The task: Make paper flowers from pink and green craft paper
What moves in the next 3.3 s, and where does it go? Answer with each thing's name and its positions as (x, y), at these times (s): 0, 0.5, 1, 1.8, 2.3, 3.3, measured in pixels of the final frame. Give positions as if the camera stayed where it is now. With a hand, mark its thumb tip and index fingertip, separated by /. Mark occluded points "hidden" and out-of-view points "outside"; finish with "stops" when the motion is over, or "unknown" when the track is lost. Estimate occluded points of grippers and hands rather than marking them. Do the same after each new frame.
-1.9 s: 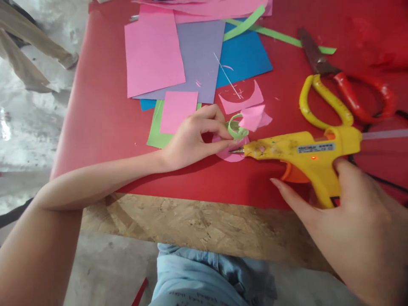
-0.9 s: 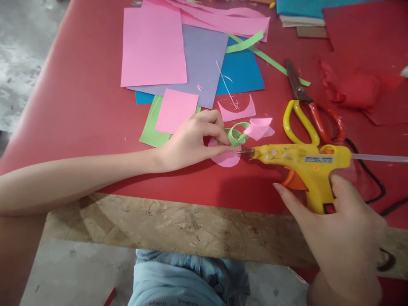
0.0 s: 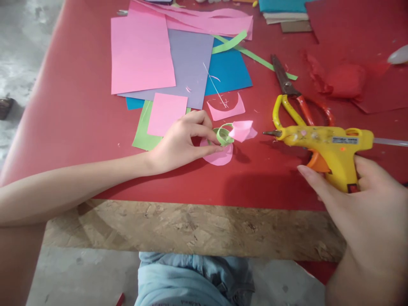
yellow hot glue gun: (334, 148) (346, 120) (335, 115) (339, 122) stops
pink paper flower with green looped stem and round base: (226, 139) (224, 139) (224, 137) (223, 139) (223, 139) (217, 147)
right hand: (294, 167)/(320, 169) (303, 140)/(344, 152) (283, 153)/(294, 138) (235, 177)/(224, 162) (235, 176)/(224, 160) (243, 167)/(227, 157)

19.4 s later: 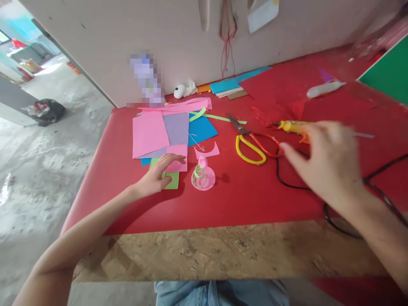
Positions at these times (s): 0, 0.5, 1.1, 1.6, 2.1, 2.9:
pink paper flower with green looped stem and round base: (202, 174) (202, 173) (195, 168) (193, 164) (190, 158) (199, 125)
left hand: (166, 177)/(185, 161) (165, 185)/(181, 170) (168, 179)/(179, 169) (192, 180)/(191, 183) (188, 175)/(183, 185) (181, 165)/(168, 162)
right hand: (275, 145)/(294, 134) (209, 185)/(199, 162) (203, 183)/(197, 162) (199, 181)/(196, 159) (212, 151)/(210, 152) (202, 148)/(211, 152)

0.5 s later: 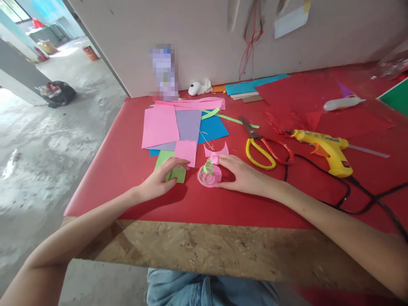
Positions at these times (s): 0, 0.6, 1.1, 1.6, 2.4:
pink paper flower with green looped stem and round base: (210, 170) (204, 165) (203, 161) (203, 153) (227, 119)
left hand: (171, 178)/(189, 165) (175, 172)/(188, 164) (199, 176)/(198, 179) (196, 170)/(190, 180) (194, 159)/(183, 154)
right hand: (214, 184)/(207, 160) (208, 181)/(205, 160) (206, 178)/(205, 157) (224, 150)/(221, 151) (222, 143)/(225, 150)

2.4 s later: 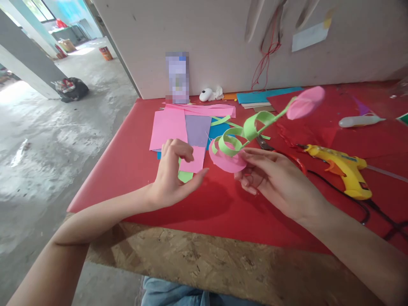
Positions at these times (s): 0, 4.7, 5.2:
pink paper flower with green looped stem and round base: (250, 133) (217, 159) (222, 159)
left hand: (205, 167)/(196, 162) (209, 168)/(224, 174) (208, 166)/(229, 172)

